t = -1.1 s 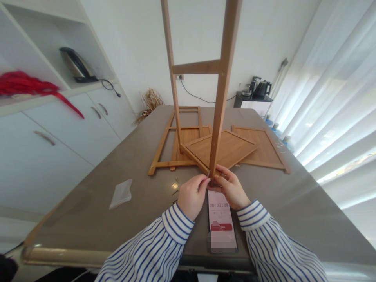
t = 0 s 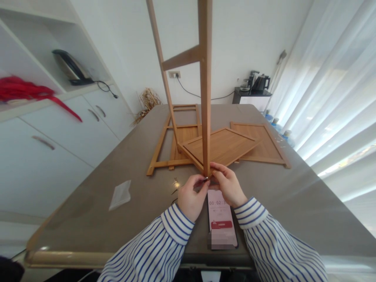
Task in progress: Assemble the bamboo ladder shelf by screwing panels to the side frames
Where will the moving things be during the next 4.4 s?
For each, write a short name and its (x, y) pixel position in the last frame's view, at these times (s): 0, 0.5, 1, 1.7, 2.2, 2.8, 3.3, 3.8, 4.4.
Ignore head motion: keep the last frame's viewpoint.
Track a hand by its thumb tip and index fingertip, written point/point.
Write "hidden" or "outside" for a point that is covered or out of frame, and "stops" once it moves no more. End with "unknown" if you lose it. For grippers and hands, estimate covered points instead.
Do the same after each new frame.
small metal hex key: (203, 180) (203, 181) (209, 187) (202, 180) (203, 179) (203, 180) (203, 179) stops
right hand: (213, 171)/(209, 165) (213, 172)/(208, 167) (212, 172)/(208, 167) (212, 171)/(208, 167) (212, 172)/(206, 166) (231, 229)/(226, 192) (229, 230)/(223, 194) (231, 185)/(230, 171) (212, 169)/(209, 165)

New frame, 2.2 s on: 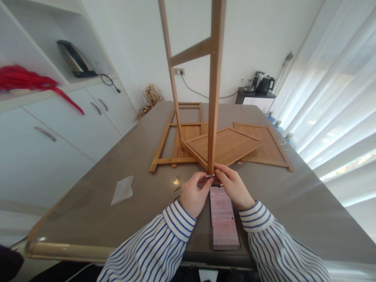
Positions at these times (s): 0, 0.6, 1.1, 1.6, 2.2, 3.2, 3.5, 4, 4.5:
small metal hex key: (207, 178) (207, 179) (207, 178) (207, 178) (208, 176) (206, 177) (204, 176) (199, 168) (201, 167)
left hand: (211, 181)/(209, 177) (211, 181)/(209, 178) (211, 181)/(208, 178) (211, 181)/(208, 177) (210, 180)/(208, 176) (210, 180)/(209, 179) (204, 179)/(207, 176) (204, 178)/(207, 171) (206, 176)/(199, 166)
right hand: (216, 171)/(211, 165) (233, 229)/(230, 192) (231, 230)/(227, 194) (235, 185)/(234, 171) (216, 168)/(212, 164) stops

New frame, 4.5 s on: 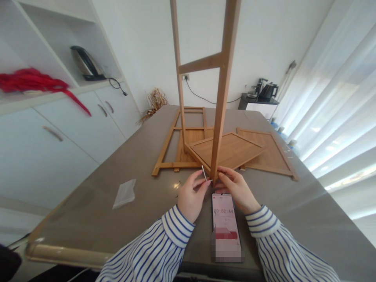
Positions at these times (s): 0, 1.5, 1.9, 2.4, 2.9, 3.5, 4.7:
small metal hex key: (204, 173) (211, 180) (221, 188) (221, 189) (215, 182) (214, 181) (218, 192)
left hand: (209, 183)/(203, 172) (210, 184)/(212, 186) (212, 187)/(216, 183) (216, 185)/(218, 182) (214, 185)/(217, 184) (213, 183)/(214, 179) (216, 186)/(215, 183)

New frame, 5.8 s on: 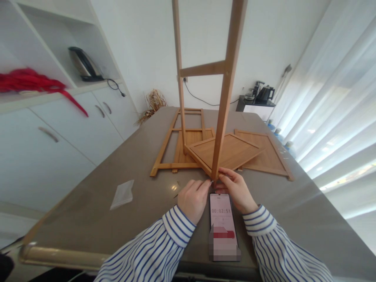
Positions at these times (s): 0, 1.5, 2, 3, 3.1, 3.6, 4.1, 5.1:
bamboo ladder side frame: (203, 70) (205, 70) (214, 71) (221, 74) (220, 75) (224, 72) (224, 52) (205, 60)
bamboo shelf panel: (224, 153) (225, 152) (230, 152) (231, 153) (230, 152) (223, 152) (207, 152) (205, 157)
small metal hex key: (211, 183) (217, 191) (230, 195) (233, 186) (233, 186) hidden hidden (248, 185)
left hand: (208, 187)/(210, 184) (216, 184)/(219, 186) (230, 182)/(228, 188) (198, 147)/(191, 143) (199, 146)/(194, 142) (193, 149)/(194, 150) (184, 160)/(183, 162) (189, 178)/(189, 180)
right hand: (219, 176)/(217, 170) (222, 175)/(219, 170) (233, 178)/(228, 171) (232, 188)/(230, 175) (232, 188)/(231, 175) (233, 188)/(230, 176) (241, 185)/(234, 172) (249, 189)/(248, 188)

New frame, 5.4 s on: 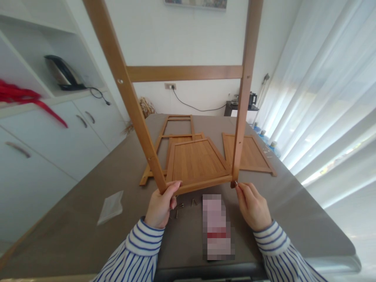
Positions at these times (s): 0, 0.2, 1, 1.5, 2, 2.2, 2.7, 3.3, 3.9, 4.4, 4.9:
bamboo ladder side frame: (186, 74) (181, 72) (181, 73) (186, 74) (180, 72) (173, 72) (148, 71) (68, 63) (81, 60) (112, 66) (106, 70)
bamboo shelf panel: (196, 161) (195, 161) (195, 161) (195, 162) (195, 162) (194, 162) (191, 165) (190, 168) stops
small metal hex key: (237, 185) (238, 186) (231, 189) (230, 190) (240, 199) (237, 200) (230, 204) (219, 209) (213, 207) (206, 209) (200, 213)
left hand: (180, 184)/(180, 183) (178, 183)/(170, 174) (180, 185)/(173, 177) (181, 185)/(174, 179) (179, 185)/(173, 178) (177, 186)/(173, 179) (164, 188)/(162, 179) (147, 193)/(151, 182) (146, 185)/(146, 183) (155, 206)/(135, 197) (187, 211)/(186, 214)
right hand: (239, 193)/(235, 186) (241, 193)/(237, 185) (238, 184)/(236, 187) (237, 189)/(237, 183) (242, 191)/(242, 188) (243, 186)/(238, 181) (224, 195)/(221, 192) (214, 193)/(211, 204) (200, 188)/(204, 205) (200, 188)/(199, 202) (194, 190)/(192, 205)

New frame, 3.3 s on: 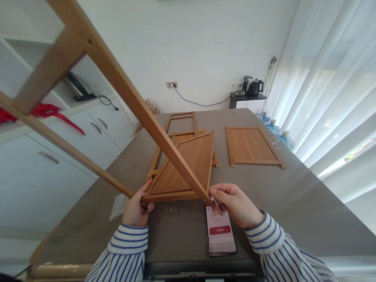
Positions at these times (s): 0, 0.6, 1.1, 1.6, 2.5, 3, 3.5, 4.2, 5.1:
bamboo ladder side frame: (50, 72) (64, 67) (91, 69) (86, 73) (74, 81) (79, 81) (90, 82) (107, 84) (134, 85)
bamboo shelf panel: (188, 164) (188, 167) (187, 166) (186, 166) (187, 167) (187, 166) (187, 166) (187, 164) (193, 156)
small metal hex key: (216, 205) (211, 203) (204, 205) (198, 210) (200, 210) (200, 209) (204, 207) (210, 201) hidden
left hand: (149, 191)/(154, 180) (148, 183)/(149, 181) (152, 204)/(135, 195) (184, 208)/(185, 211) (183, 215)/(188, 215) (186, 212)/(189, 213) (191, 207)/(191, 214) (202, 205)/(201, 204) (222, 184)/(219, 181)
right hand: (210, 190)/(209, 200) (197, 185)/(202, 202) (197, 184)/(197, 199) (191, 187)/(191, 202) (193, 189)/(192, 202) (193, 189)/(192, 202) (196, 187)/(197, 200) (201, 183)/(206, 195) (219, 168)/(225, 180)

